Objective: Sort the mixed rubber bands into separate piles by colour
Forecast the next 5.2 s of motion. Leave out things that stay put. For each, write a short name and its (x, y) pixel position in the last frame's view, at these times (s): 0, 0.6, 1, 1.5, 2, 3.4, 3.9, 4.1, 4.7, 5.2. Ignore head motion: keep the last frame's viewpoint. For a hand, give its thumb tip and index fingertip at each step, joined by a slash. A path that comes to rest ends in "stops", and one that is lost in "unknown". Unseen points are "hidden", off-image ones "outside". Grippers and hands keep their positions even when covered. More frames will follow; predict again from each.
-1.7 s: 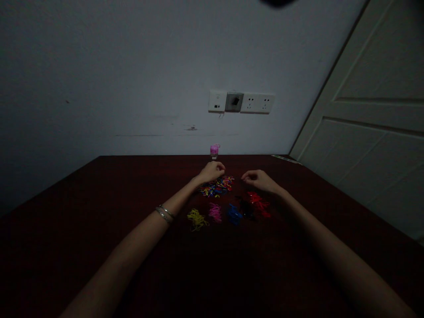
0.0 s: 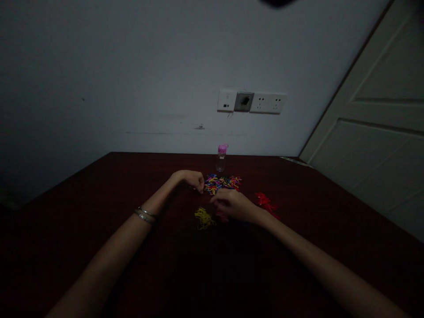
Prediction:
blue rubber band: hidden (218, 192) (244, 201) hidden hidden hidden hidden hidden hidden hidden
red rubber band: hidden hidden hidden hidden hidden (239, 181) (247, 178) (251, 179) hidden hidden
left hand: (201, 193)/(201, 193) (215, 193)/(217, 195) (243, 198)/(244, 198) (214, 168)/(215, 170) (209, 168)/(209, 170) (207, 174)/(209, 176) stops
right hand: (218, 204)/(211, 205) (245, 181)/(240, 181) (246, 181)/(240, 181) (245, 188)/(240, 187) (251, 201)/(245, 208) (243, 186)/(239, 180) (251, 182)/(247, 176) (255, 183)/(250, 177) (259, 186)/(255, 186) (242, 191)/(236, 187)

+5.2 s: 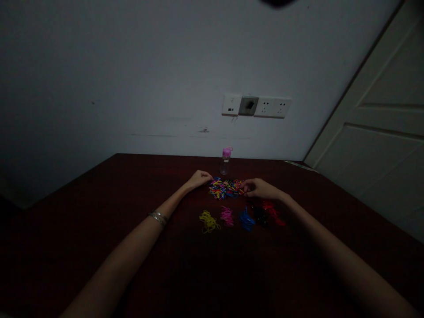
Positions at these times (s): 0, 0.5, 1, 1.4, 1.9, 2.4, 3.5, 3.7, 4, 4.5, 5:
yellow rubber band: hidden hidden (243, 186) (214, 215) hidden hidden hidden hidden hidden hidden hidden
yellow rubber band: hidden hidden hidden hidden hidden (210, 189) (208, 207) (207, 209) hidden hidden hidden
blue rubber band: hidden hidden hidden hidden hidden hidden hidden hidden (238, 196) (244, 207) hidden
left hand: (212, 179)/(213, 181) (212, 179)/(214, 182) (214, 177)/(216, 179) (210, 183)/(211, 184) (210, 193)/(211, 192) (207, 190)/(209, 191) (209, 205)/(209, 207) (211, 197)/(210, 199) (211, 194)/(210, 196) (213, 193)/(215, 193) (215, 194)/(219, 195)
right hand: (247, 195)/(241, 191) (246, 191)/(243, 193) (246, 188)/(243, 187) (221, 216)/(214, 216) (241, 191)/(235, 189) (249, 186)/(244, 186) (246, 195)/(242, 193) (241, 197)/(238, 196) (241, 195)/(240, 198) (246, 205)/(247, 207) (248, 201)/(247, 203)

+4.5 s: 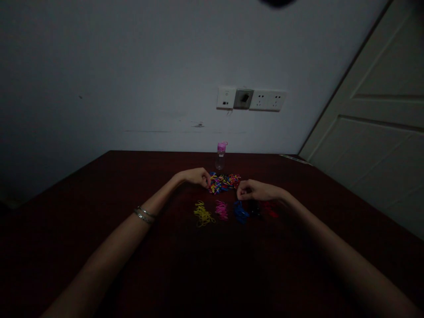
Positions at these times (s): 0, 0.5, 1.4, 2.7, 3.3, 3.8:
yellow rubber band: hidden (213, 187) (202, 199) hidden hidden hidden
pink rubber band: hidden hidden hidden hidden (229, 185) (220, 199)
left hand: (207, 188)/(209, 188) (209, 189)/(213, 189) (205, 195)/(202, 199) (224, 183)/(224, 182) (227, 187)/(227, 187) (218, 197)/(219, 198)
right hand: (240, 199)/(240, 201) (241, 195)/(241, 196) (237, 191)/(237, 189) (238, 184)/(237, 185) (235, 185)/(234, 187) (253, 196)/(251, 198)

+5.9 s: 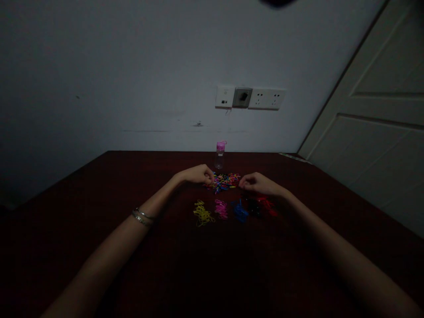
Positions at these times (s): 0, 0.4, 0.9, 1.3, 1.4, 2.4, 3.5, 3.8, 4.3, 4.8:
pink rubber band: hidden hidden (216, 179) (218, 202) (217, 203) hidden hidden hidden hidden hidden
red rubber band: hidden hidden hidden hidden hidden hidden (237, 177) (233, 181) (231, 182) (256, 190)
left hand: (209, 183)/(212, 185) (211, 183)/(213, 186) (215, 179)/(216, 180) (216, 200)/(219, 203) (215, 202)/(218, 205) (209, 180)/(209, 181) (215, 183)/(216, 185) (226, 185)/(227, 188) (230, 185)/(229, 186) (217, 186)/(217, 187)
right hand: (243, 187)/(240, 189) (235, 190)/(233, 191) (237, 189)/(234, 190) (241, 185)/(237, 183) (241, 185)/(237, 183) (223, 191)/(222, 191) (241, 177)/(238, 177) (238, 183)/(234, 181) (235, 184)/(234, 184) (259, 186)/(258, 188)

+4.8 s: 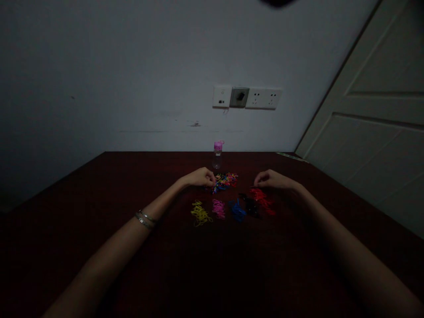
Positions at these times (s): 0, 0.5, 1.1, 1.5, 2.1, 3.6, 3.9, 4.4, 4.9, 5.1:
red rubber band: hidden hidden (234, 184) (247, 178) (255, 186) hidden hidden hidden hidden hidden
blue rubber band: hidden hidden hidden hidden hidden (214, 188) (231, 192) (237, 200) hidden hidden
left hand: (214, 186)/(215, 187) (212, 191)/(212, 189) (209, 190)/(211, 191) (211, 192)/(212, 192) (209, 191)/(210, 191) (210, 186)/(213, 187) (228, 189)/(230, 191) (237, 195)/(240, 195) (207, 173)/(207, 174) (203, 172)/(202, 174)
right hand: (256, 185)/(255, 187) (248, 184)/(246, 184) (236, 186)/(237, 187) (249, 177)/(248, 178) (258, 183)/(255, 182) (255, 184)/(253, 184) (255, 184)/(253, 184) (255, 181)/(252, 181) (242, 182)/(239, 181) (240, 184)/(235, 182)

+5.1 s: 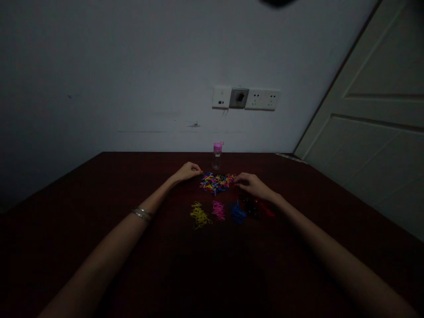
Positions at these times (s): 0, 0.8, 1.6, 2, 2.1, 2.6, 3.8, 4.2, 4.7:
pink rubber band: hidden hidden hidden (202, 183) (204, 186) (218, 201) hidden hidden hidden
blue rubber band: hidden hidden hidden hidden hidden hidden (223, 181) (231, 201) hidden
left hand: (202, 173)/(201, 175) (200, 174)/(200, 176) (199, 186)/(201, 187) (199, 185)/(200, 186) (201, 187)/(203, 188) (215, 203)/(218, 205) (210, 185)/(212, 188) (199, 186)/(202, 186) (202, 188)/(202, 186)
right hand: (239, 185)/(234, 183) (248, 182)/(245, 183) (253, 184)/(249, 186) (253, 184)/(249, 186) (252, 184)/(247, 185) (232, 189)/(227, 186) (232, 184)/(226, 181) (240, 202)/(231, 201) (241, 190)/(235, 189)

